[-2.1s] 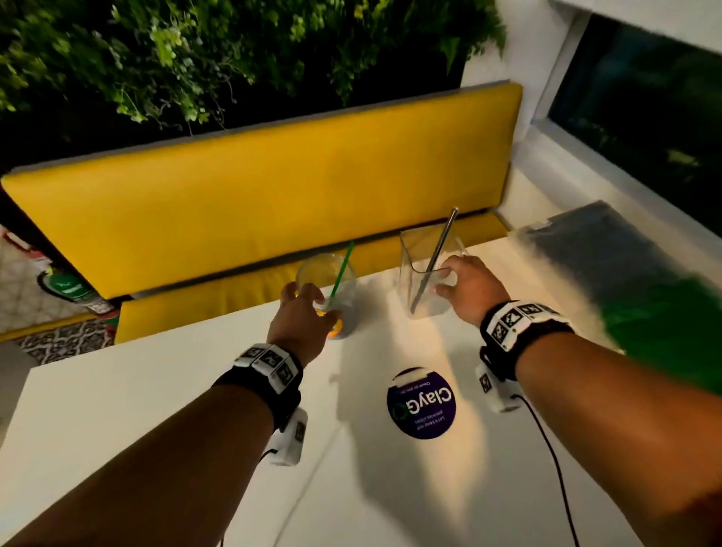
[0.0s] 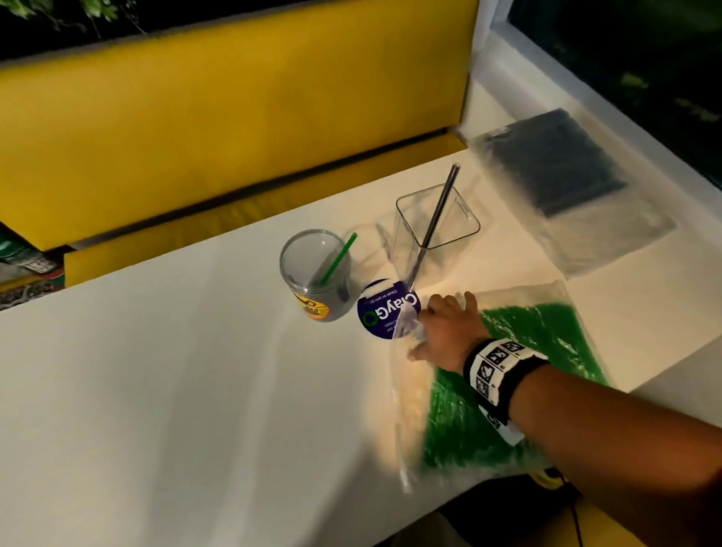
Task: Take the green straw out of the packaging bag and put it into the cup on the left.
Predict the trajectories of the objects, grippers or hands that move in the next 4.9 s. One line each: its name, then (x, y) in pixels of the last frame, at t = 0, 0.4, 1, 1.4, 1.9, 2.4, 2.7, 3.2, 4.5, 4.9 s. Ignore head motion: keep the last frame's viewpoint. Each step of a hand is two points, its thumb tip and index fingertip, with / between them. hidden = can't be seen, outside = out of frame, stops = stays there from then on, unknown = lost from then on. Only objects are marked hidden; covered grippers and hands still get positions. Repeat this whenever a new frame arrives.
clear zip bag for green straws: hidden hidden (426, 364) (443, 348) (446, 341) (424, 376) (422, 368) (411, 381) (395, 379) (400, 378)

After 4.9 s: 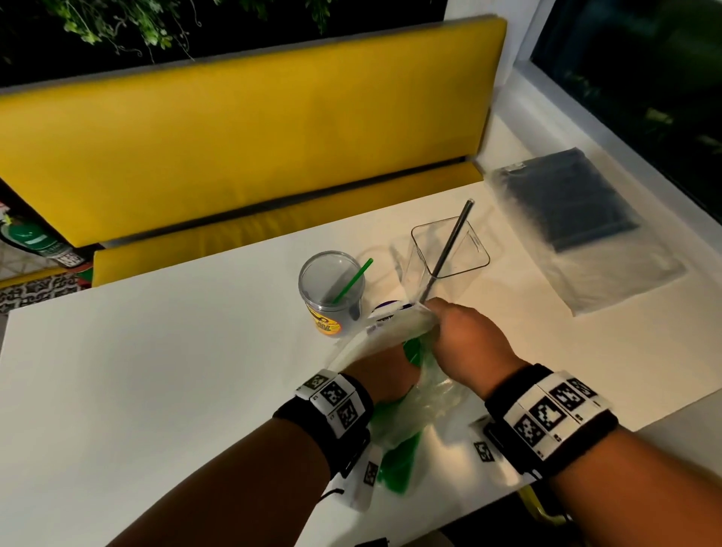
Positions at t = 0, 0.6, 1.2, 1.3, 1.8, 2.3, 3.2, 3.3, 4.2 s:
clear zip bag for green straws: (404, 400) (397, 402) (394, 415) (392, 413) (386, 406) (393, 425) (394, 427) (397, 420) (387, 414)
bunch of green straws: (413, 354) (414, 353) (290, 196) (304, 231) (335, 271) (335, 271) (335, 271) (335, 271) hidden
bunch of green straws: hidden hidden hidden hidden hidden hidden (412, 362) (383, 317) (332, 268)
left hand: (416, 359)/(417, 330) (414, 357)/(411, 343) (319, 166)/(311, 154) (324, 203)/(317, 198) (343, 275)/(323, 239) (403, 383)/(402, 369) (423, 376)/(421, 376) (416, 336)/(413, 333) (344, 237)/(286, 189)
right hand: (427, 330)/(418, 312) (443, 327)/(434, 315) (440, 332)/(433, 336) (437, 329)/(429, 333) (431, 329)/(420, 326) (404, 351)/(392, 325) (425, 313)/(419, 316) (423, 318)/(417, 319) (418, 329)/(412, 329)

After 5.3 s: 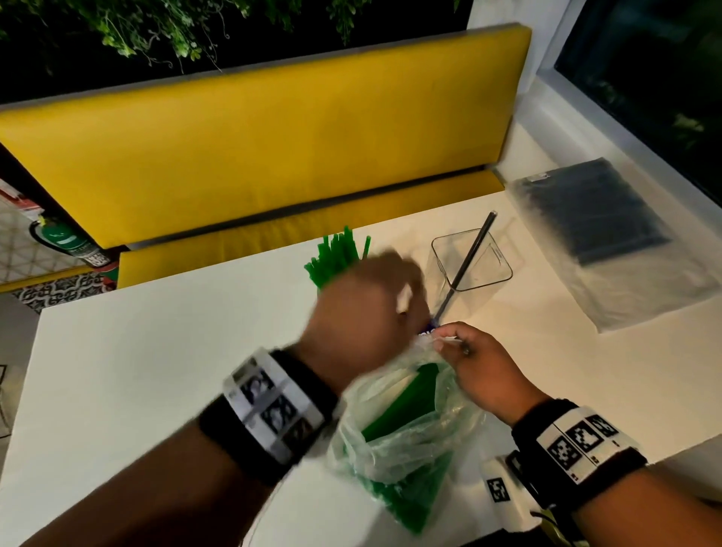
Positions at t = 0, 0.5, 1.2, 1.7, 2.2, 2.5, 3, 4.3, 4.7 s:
clear zip bag for green straws: (406, 434) (414, 448) (408, 427) (405, 427) (406, 429) (405, 431) (403, 432) (409, 441) (406, 438)
bunch of green straws: hidden (436, 399) (429, 379) (315, 228) (330, 251) (344, 275) hidden hidden hidden
bunch of green straws: hidden hidden hidden hidden hidden hidden hidden (430, 390) (402, 329)
left hand: (418, 291)/(414, 290) (427, 401)/(426, 392) (440, 382)/(433, 376) (342, 196)/(334, 190) (352, 233)/(336, 227) (351, 245)/(297, 199) (400, 259)/(386, 227) (431, 401)/(428, 407) (436, 345)/(435, 344)
right hand: (436, 342)/(428, 343) (414, 368)/(402, 342) (436, 339)/(432, 338) (447, 355)/(443, 358) (447, 357)/(445, 361) (446, 357)/(446, 364) (442, 359)/(442, 365) (421, 360)/(417, 357) (428, 348)/(439, 330)

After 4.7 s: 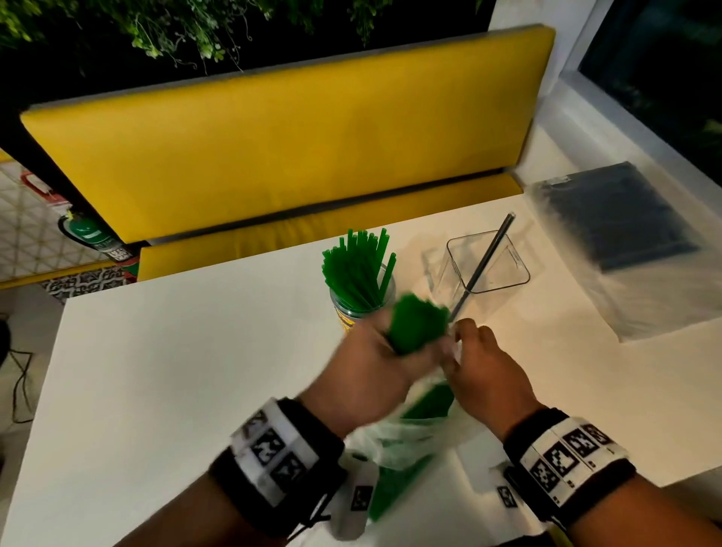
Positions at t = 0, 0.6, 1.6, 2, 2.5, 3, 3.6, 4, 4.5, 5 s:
clear zip bag for green straws: (415, 440) (390, 413) (387, 402) (392, 407) (417, 434) (430, 441) (416, 445) (406, 413) stops
bunch of green straws: (415, 327) (324, 223) hidden hidden hidden hidden hidden hidden hidden hidden
bunch of green straws: hidden hidden hidden hidden hidden (432, 396) (394, 375) (314, 270) (316, 236) (360, 271)
left hand: (449, 345)/(448, 343) (345, 199)/(337, 200) (388, 266)/(387, 254) (405, 242)/(377, 221) (422, 405)/(424, 386) (432, 401)/(437, 396) (417, 367)/(418, 365) (326, 235)/(324, 228) (317, 199)/(316, 203) (367, 263)/(327, 200)
right hand: (440, 349)/(452, 332) (391, 309)/(386, 299) (389, 308)/(387, 303) (405, 317)/(411, 279) (413, 351)/(408, 314) (420, 364)/(424, 319) (438, 340)/(420, 331) (406, 324)/(402, 297) (390, 307)/(389, 303) (389, 308)/(390, 306)

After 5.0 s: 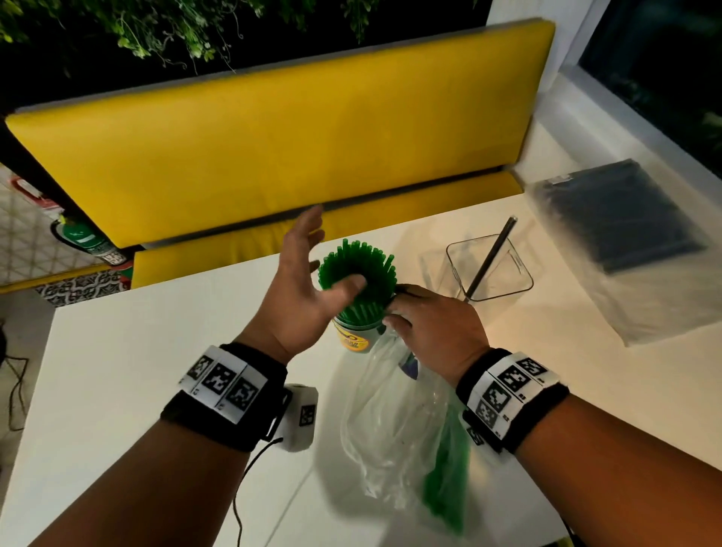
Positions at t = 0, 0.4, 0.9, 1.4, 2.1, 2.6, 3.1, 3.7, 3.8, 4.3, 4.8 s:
clear zip bag for green straws: (406, 429) (406, 429) (403, 447) (418, 442) (430, 432) (457, 422) (444, 475) stops
bunch of green straws: (449, 468) (449, 468) (449, 468) (449, 468) (446, 457) (410, 419) (378, 380) (312, 267) (309, 262) (341, 268) (360, 280)
left hand: (362, 275)/(319, 208) (393, 282)/(390, 250) (390, 282)/(382, 244) (387, 404)/(398, 403) (458, 404)/(459, 397) (427, 376)/(426, 389) (407, 354)/(412, 359) (322, 232)/(327, 242) (315, 224)/(320, 234) (365, 255)/(353, 256) (387, 252)/(340, 186)
right hand: (387, 317)/(388, 315) (388, 318)/(383, 312) (390, 320)/(387, 296) (485, 398)/(477, 401) (464, 408)/(461, 402) (501, 396)/(504, 389) (478, 380)/(471, 380) (385, 326)/(381, 317) (383, 322)/(383, 319) (380, 324)/(382, 320) (379, 318)/(381, 315)

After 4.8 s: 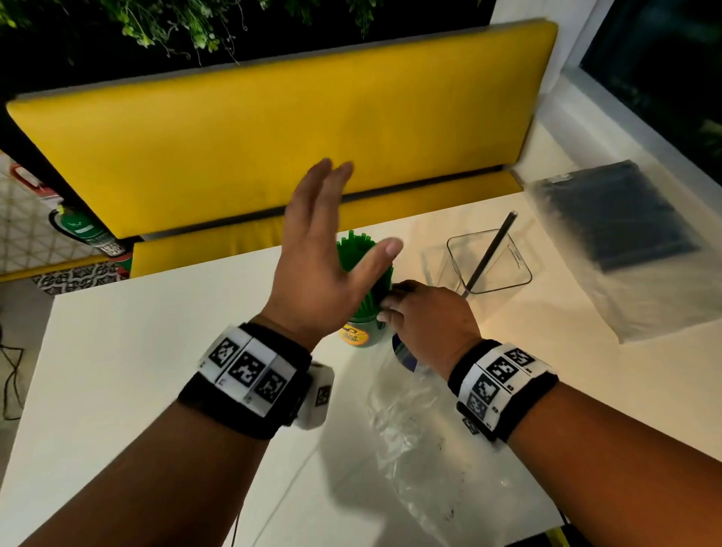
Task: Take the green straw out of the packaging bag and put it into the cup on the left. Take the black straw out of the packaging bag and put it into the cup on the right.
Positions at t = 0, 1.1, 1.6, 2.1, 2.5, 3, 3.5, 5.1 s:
clear zip bag for green straws: (446, 462) hidden hidden hidden hidden outside stops

